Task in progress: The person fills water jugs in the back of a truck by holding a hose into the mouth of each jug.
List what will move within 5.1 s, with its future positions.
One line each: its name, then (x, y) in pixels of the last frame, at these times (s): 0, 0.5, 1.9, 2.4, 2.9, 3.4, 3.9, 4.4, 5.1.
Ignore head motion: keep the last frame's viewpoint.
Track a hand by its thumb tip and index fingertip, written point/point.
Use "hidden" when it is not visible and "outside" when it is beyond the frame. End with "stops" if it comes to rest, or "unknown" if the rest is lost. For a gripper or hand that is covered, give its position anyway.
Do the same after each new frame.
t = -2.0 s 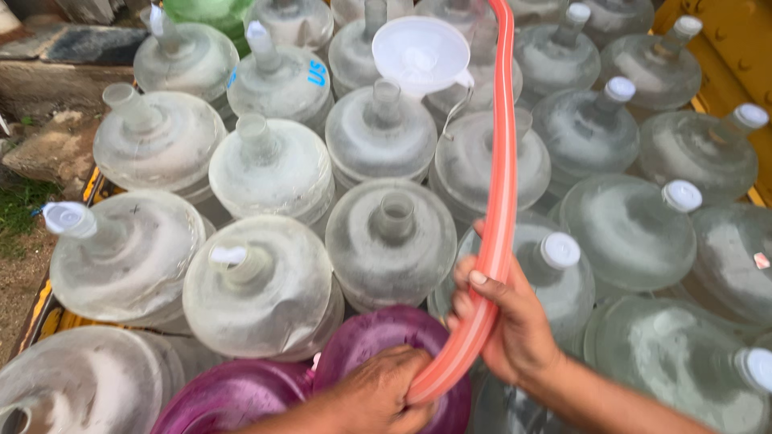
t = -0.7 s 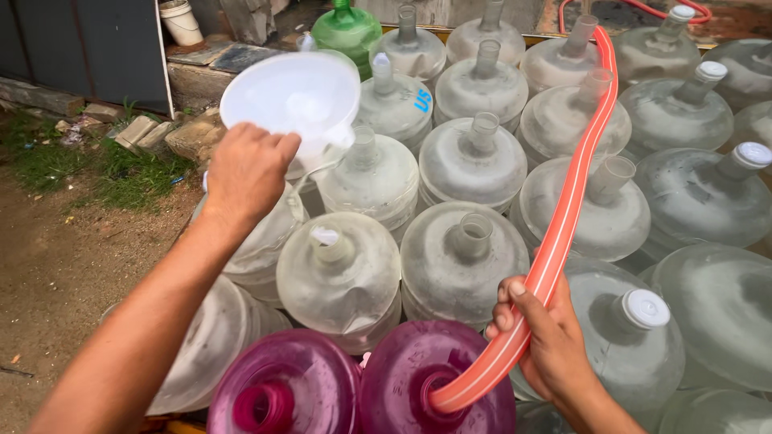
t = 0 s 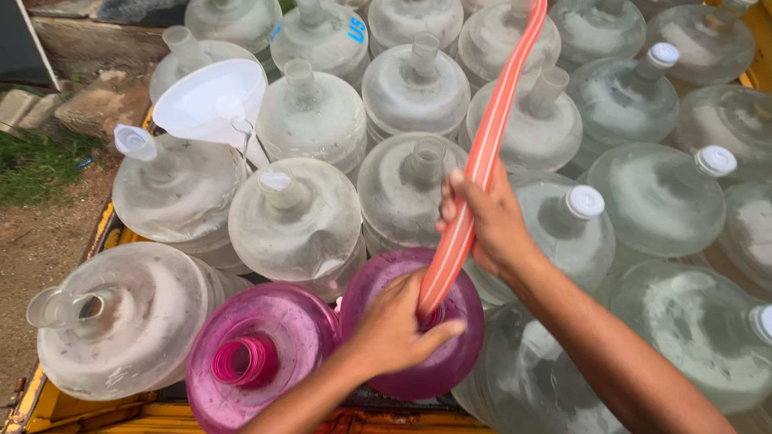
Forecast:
orange hose with white stripes: (485, 151) (491, 171) (478, 169) (480, 169) (477, 180) (487, 176) (489, 173) (484, 169) (480, 154)
left hand: (457, 321)/(430, 279) (455, 306)/(441, 294) (455, 298)/(445, 282) stops
right hand: (454, 176)/(466, 165) (533, 164)/(466, 199) (491, 161)/(455, 207) (494, 163)/(452, 195) (490, 168)/(450, 190) (498, 173)/(459, 193) (499, 173)/(462, 193) (506, 167)/(452, 185) (489, 70)/(454, 57)

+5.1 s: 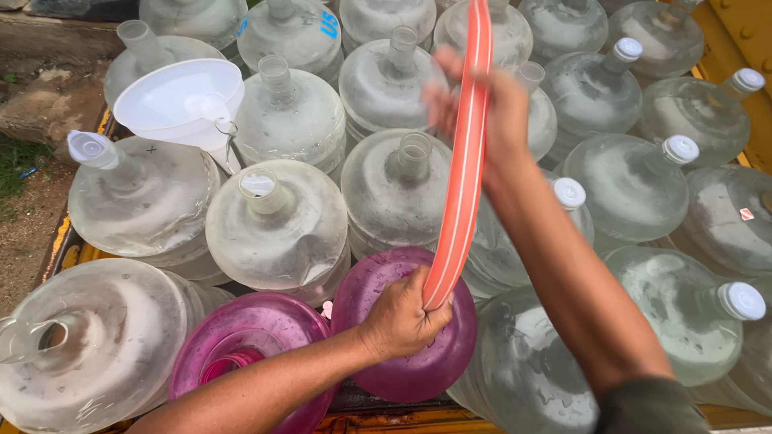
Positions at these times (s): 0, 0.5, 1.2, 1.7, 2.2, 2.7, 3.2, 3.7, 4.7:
orange hose with white stripes: (468, 151) (462, 169) (465, 174) (465, 172) (465, 173) (469, 173) (472, 170) stops
right hand: (476, 64)/(439, 50) (497, 157)/(440, 182) (500, 165)/(441, 196) stops

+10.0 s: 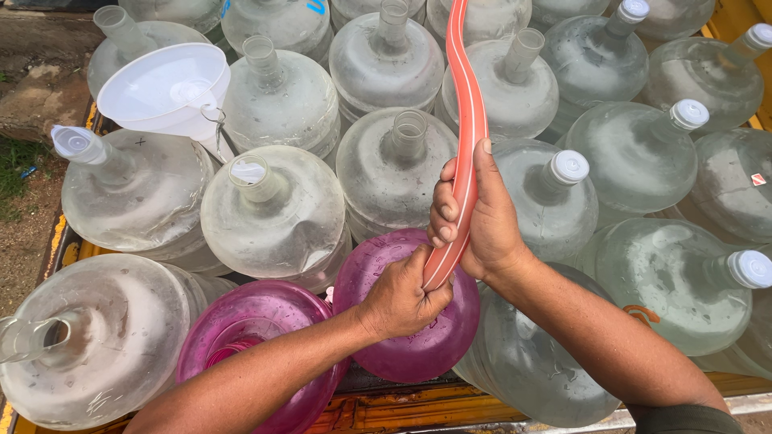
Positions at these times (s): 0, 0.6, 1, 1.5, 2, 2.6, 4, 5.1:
right hand: (495, 143)/(449, 177) (496, 142)/(448, 176) (496, 142)/(448, 176) (496, 140)/(446, 176) (524, 133)/(455, 177) (532, 131)/(473, 188) (491, 149)/(443, 175) (490, 150)/(451, 182)

